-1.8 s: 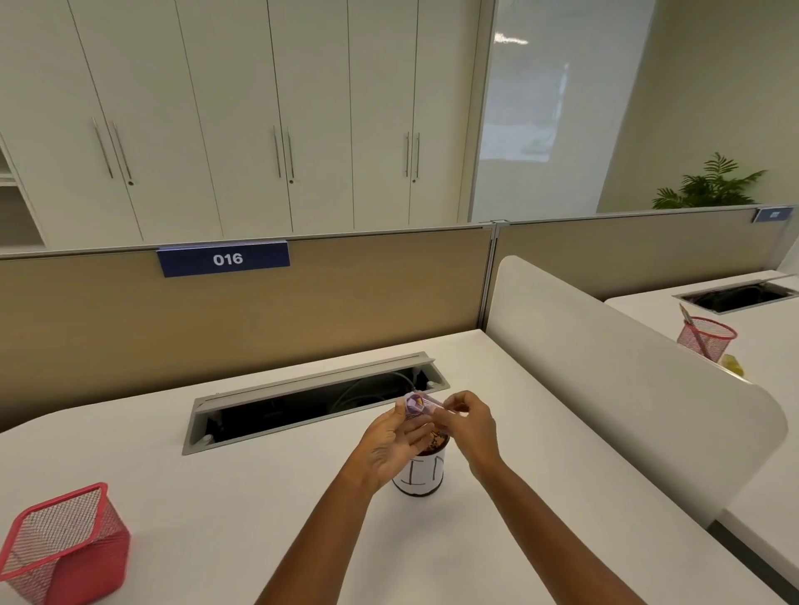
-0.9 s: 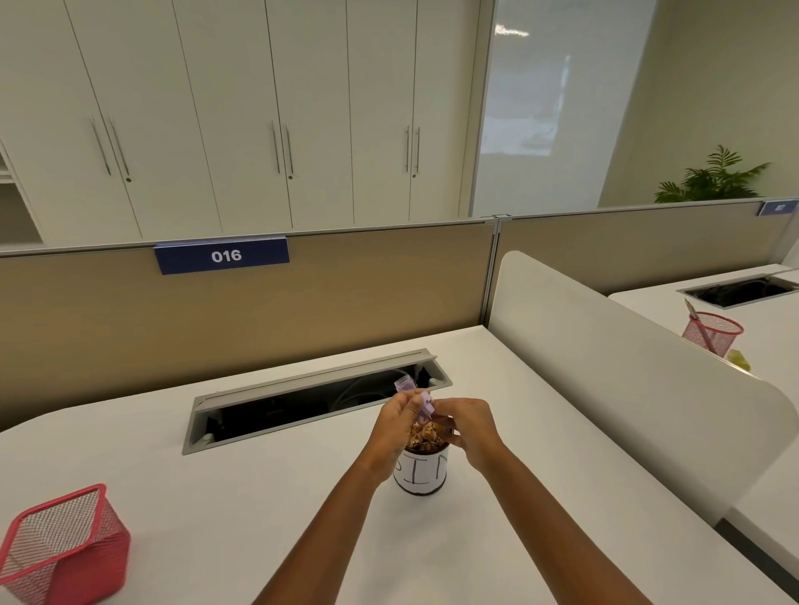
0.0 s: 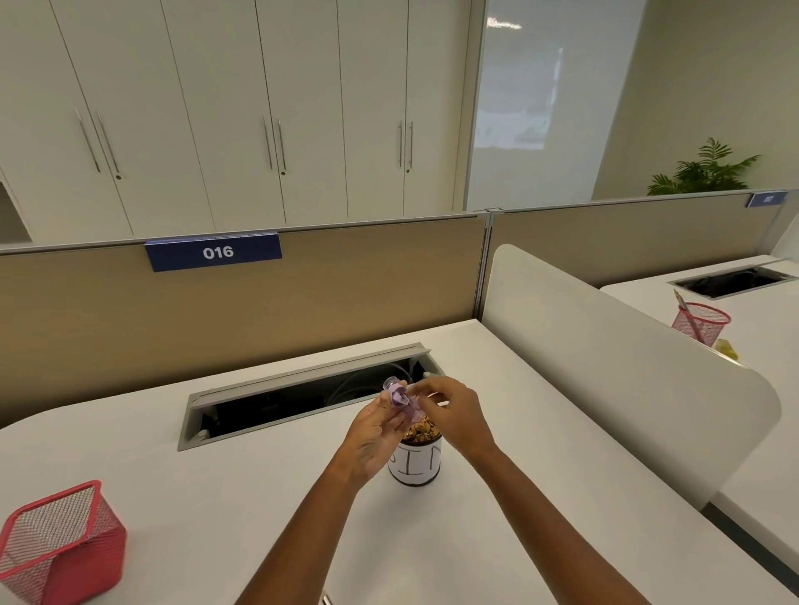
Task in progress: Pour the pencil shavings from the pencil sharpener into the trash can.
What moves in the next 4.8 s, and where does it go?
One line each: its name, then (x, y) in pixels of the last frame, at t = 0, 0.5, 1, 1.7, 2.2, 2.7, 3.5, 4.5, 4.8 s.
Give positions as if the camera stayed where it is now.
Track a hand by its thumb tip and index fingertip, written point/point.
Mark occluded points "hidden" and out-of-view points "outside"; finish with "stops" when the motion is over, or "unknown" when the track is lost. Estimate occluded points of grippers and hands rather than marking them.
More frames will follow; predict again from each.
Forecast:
purple tube pencil sharpener body: (398, 393) (397, 391) (398, 384) (387, 391) (384, 393) (380, 391) (399, 375) (408, 375) (410, 377)
purple sharpener cap: (409, 402) (408, 397) (418, 397) (437, 402) (434, 403) (447, 390) (426, 396) (418, 407) (417, 407)
left hand: (394, 392)/(408, 387) (402, 384)/(417, 384) (422, 396)/(418, 390) (397, 418)/(400, 388) (398, 417)/(394, 393) (378, 411)/(388, 407) (428, 407)/(418, 378) (413, 454)/(403, 418) (411, 451)/(403, 415)
right hand: (421, 392)/(410, 384) (417, 402)/(410, 385) (415, 401)/(413, 387) (434, 396)/(434, 385) (432, 402)/(435, 391) (449, 388)/(427, 379) (430, 393)/(422, 383) (429, 408)/(424, 403) (416, 401)/(421, 406)

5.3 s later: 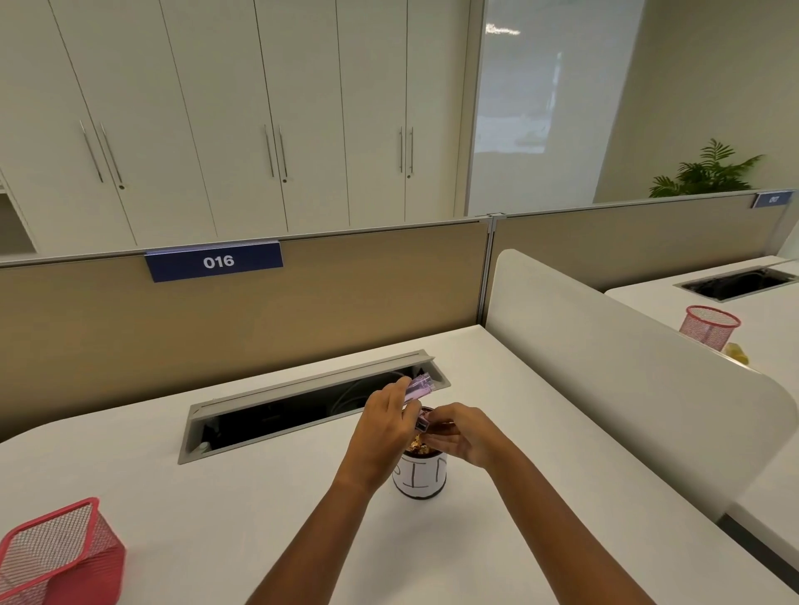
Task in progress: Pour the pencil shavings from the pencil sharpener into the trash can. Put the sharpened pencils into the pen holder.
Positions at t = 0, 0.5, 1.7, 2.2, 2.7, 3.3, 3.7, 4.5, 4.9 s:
purple tube pencil sharpener body: (417, 388) (397, 386) (363, 464) (342, 516) (314, 558) (289, 602) outside (363, 565) (358, 579)
purple sharpener cap: (423, 420) (412, 415) (395, 423) (365, 480) (335, 515) (291, 538) (285, 551) (357, 554) (356, 570)
left hand: (413, 462)/(412, 422) (409, 446)/(401, 416) (369, 483)/(364, 478) (347, 538)/(333, 529) (325, 581)/(303, 572) (299, 604)/(285, 570) outside/(280, 583) outside outside
right hand: (425, 424)/(423, 424) (442, 415)/(440, 418) (399, 421)/(391, 406) (370, 477)/(359, 453) (334, 507)/(325, 489) outside/(274, 516) outside/(262, 536) (364, 578)/(358, 554) (344, 580)/(350, 545)

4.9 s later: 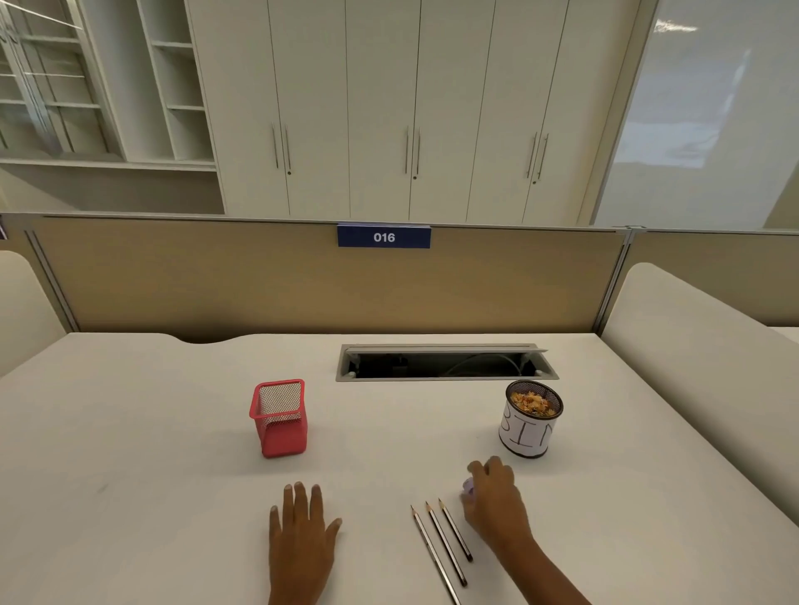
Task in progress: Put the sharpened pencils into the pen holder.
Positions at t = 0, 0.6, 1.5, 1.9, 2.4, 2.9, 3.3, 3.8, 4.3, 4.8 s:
purple tube pencil sharpener body: (471, 489) (484, 509) (484, 509) (484, 509) (484, 509) (484, 509) (484, 509) (484, 509) (469, 493) (440, 497)
purple sharpener cap: (468, 484) (468, 487) (468, 487) (468, 487) (468, 487) (468, 487) (468, 487) (468, 487) (466, 487) (436, 480)
pair of shorter pencils: (451, 536) (430, 511) (320, 410) (294, 399) (278, 432) stops
long striped pencil: (434, 555) (434, 555) hidden hidden hidden (427, 559) (330, 411) (281, 426) stops
left hand: (334, 506)/(311, 538) (324, 494)/(305, 532) (313, 505)/(302, 458) (315, 499)/(303, 452) (311, 496)/(319, 468) (311, 501)/(316, 458) (320, 497)/(324, 504) (312, 486)/(310, 459) (320, 494)/(325, 490) (321, 500)/(313, 509)
right hand: (462, 484)/(466, 465) (442, 523)/(439, 526) (327, 400)/(329, 398) (296, 390)/(299, 389) (350, 434)/(347, 431) (411, 539)/(419, 521) (346, 398)/(348, 397) (306, 396)/(312, 387) (472, 489)/(472, 462) (438, 497)/(439, 480)

